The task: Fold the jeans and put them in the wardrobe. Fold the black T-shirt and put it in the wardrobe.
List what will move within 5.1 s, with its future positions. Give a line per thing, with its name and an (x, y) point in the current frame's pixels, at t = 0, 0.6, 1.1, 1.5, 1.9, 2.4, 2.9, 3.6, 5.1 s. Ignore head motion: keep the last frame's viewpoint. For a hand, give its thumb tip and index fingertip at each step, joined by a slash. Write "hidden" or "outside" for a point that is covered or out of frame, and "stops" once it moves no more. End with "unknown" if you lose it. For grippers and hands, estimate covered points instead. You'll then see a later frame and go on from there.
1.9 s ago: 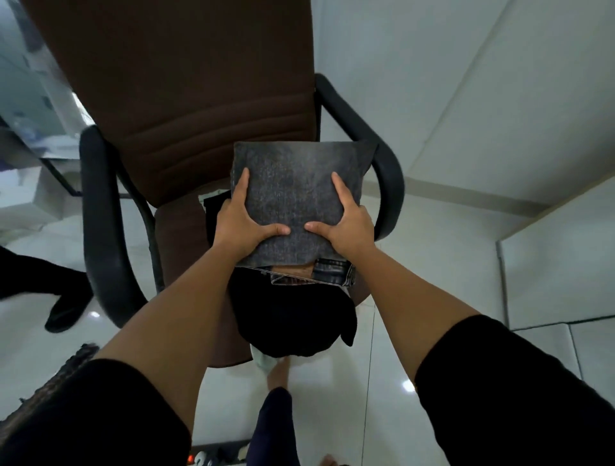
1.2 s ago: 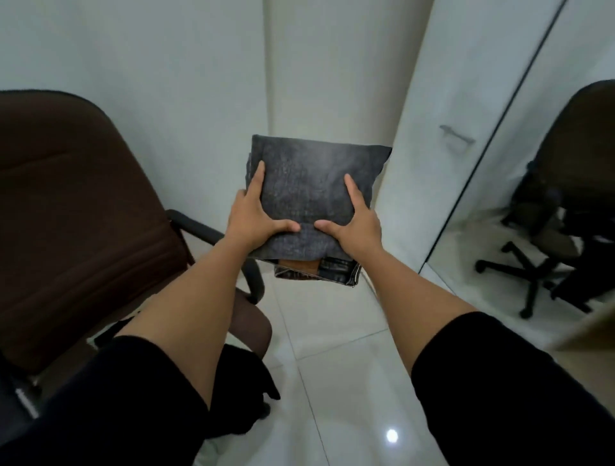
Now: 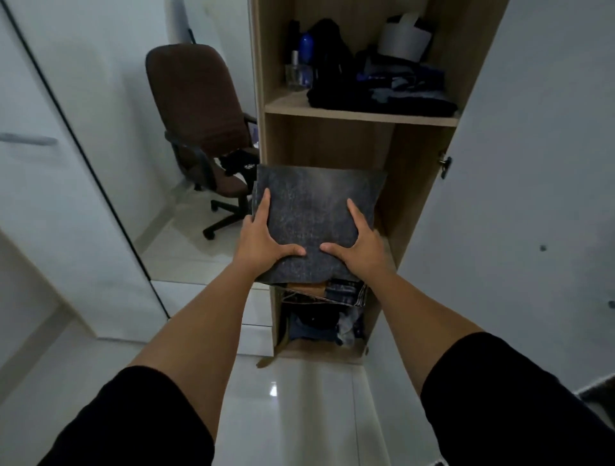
folded dark gray jeans: (315, 231) (341, 235) (335, 219) (331, 220) (336, 211) (335, 211) (335, 207) (335, 207) hidden
left hand: (308, 247)/(263, 187) (335, 260)/(310, 219) (328, 242)/(307, 208) (327, 224)/(308, 200) (331, 213)/(313, 194) (317, 210)/(312, 205) (296, 263)/(304, 250) (284, 203)/(294, 193) unknown
right hand: (318, 242)/(350, 198) (342, 257)/(366, 229) (335, 239)/(355, 215) (334, 222)/(350, 209) (338, 212)/(353, 202) (345, 214)/(356, 207) (343, 268)/(348, 260) (339, 212)/(345, 205) unknown

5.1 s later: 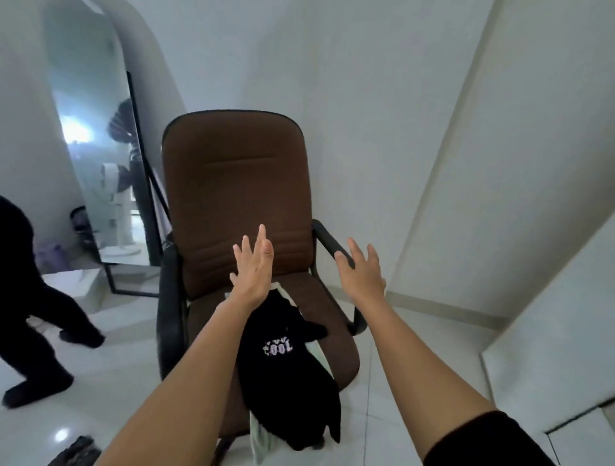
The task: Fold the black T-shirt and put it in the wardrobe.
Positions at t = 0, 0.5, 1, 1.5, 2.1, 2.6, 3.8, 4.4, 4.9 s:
black printed T-shirt: (285, 365) (285, 365) (285, 365) (278, 367) (277, 362) (272, 328) (292, 200) (303, 198) (276, 194)
left hand: (268, 240)/(263, 224) (239, 268)/(231, 263) (242, 294)/(236, 287) (242, 295)/(233, 303) (232, 308)/(240, 298) (215, 290)/(220, 266) (276, 104)/(284, 78) (289, 98)/(280, 96) (254, 59)/(248, 51)
right hand: (338, 251)/(349, 238) (289, 276)/(296, 261) (274, 296)/(275, 284) (273, 302)/(274, 294) (274, 305)/(270, 301) (298, 269)/(288, 266) (291, 83)/(283, 92) (289, 72)/(272, 92) (305, 128)/(295, 102)

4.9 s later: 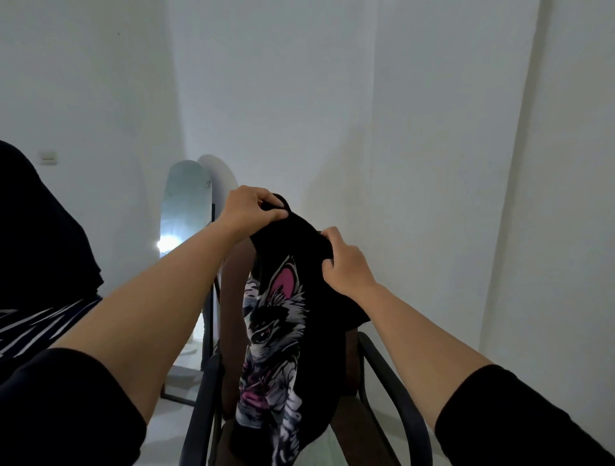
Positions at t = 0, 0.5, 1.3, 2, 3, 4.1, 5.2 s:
black printed T-shirt: (293, 327) (326, 346) (315, 360) (304, 323) (317, 340) (287, 364) (310, 407)
left hand: (286, 212)/(283, 206) (210, 229)/(212, 217) (214, 239)/(234, 250) (304, 236)/(306, 213) (267, 244)/(280, 237) (266, 247)/(254, 238) (285, 339)/(284, 327)
right hand: (329, 259)/(321, 238) (387, 228)/(386, 241) (415, 250)/(392, 252) (344, 228)/(332, 216) (387, 221)/(366, 223) (377, 253)/(354, 246) (338, 343)/(328, 339)

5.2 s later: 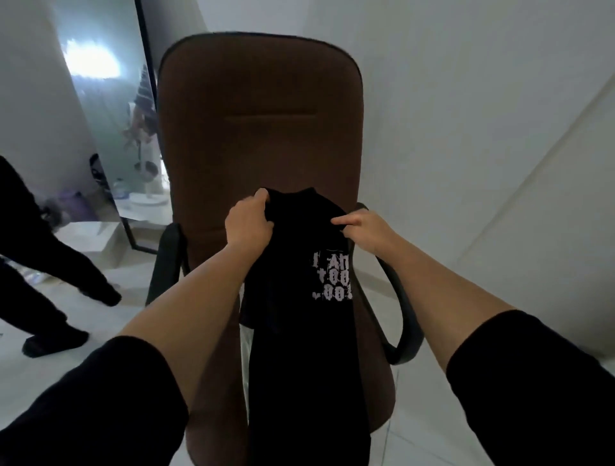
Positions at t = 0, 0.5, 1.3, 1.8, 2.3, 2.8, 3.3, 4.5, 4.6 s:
black printed T-shirt: (303, 322) (299, 378) (299, 381) (296, 325) (296, 358) (295, 360) (292, 350) (291, 361) (295, 363)
left hand: (265, 221)/(265, 205) (277, 337)/(272, 303) (280, 320)/(272, 300) (265, 264)/(264, 258) (253, 378)/(261, 365) (275, 346)/(258, 354) (263, 329)/(259, 332) (252, 361)/(245, 364) (255, 367)/(250, 368)
right hand: (346, 232)/(329, 224) (327, 334)/(322, 332) (321, 321)/(327, 295) (326, 264)/(324, 260) (340, 361)/(331, 355) (317, 360)/(330, 343) (324, 331)/(319, 312) (326, 353)/(327, 334) (329, 358)/(328, 339)

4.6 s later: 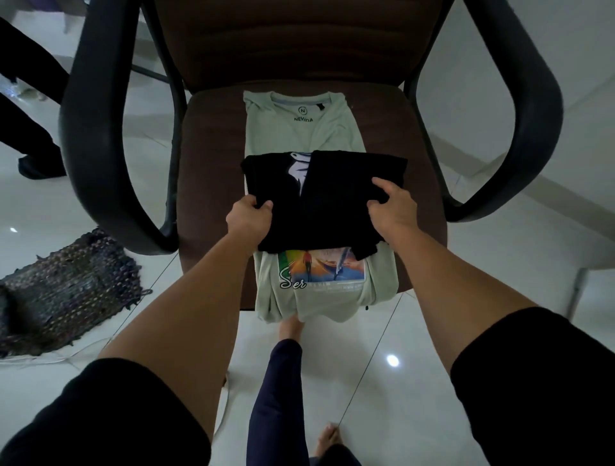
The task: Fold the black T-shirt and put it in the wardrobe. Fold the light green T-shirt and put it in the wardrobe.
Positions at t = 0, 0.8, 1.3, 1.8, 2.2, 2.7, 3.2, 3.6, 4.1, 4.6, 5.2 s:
black printed T-shirt: (322, 202) (407, 164) hidden hidden hidden hidden outside outside hidden hidden hidden
left hand: (267, 198)/(260, 202) (342, 151)/(350, 67) unknown
right hand: (372, 199)/(374, 176) (499, 192)/(525, 121) unknown

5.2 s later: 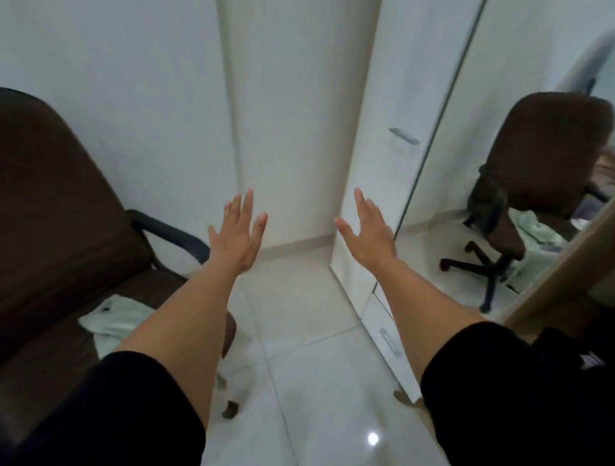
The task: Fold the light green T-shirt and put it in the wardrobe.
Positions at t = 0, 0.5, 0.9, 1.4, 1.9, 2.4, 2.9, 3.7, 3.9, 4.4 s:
light green printed T-shirt: (115, 325) (115, 325) (115, 325) (115, 325) (125, 335) (121, 334) (31, 285) outside outside (9, 183)
left hand: (263, 215)/(250, 191) outside outside (80, 308)/(70, 303) (84, 314)/(84, 321) (68, 334)/(67, 330) outside outside outside outside
right hand: (337, 217)/(359, 190) (89, 218)/(104, 187) (77, 261)/(80, 239) (108, 299)/(106, 289) (112, 309)/(101, 304) (106, 302)/(116, 300) (99, 243)/(86, 238) (82, 65)/(51, 35) (51, 62)/(9, 17) outside

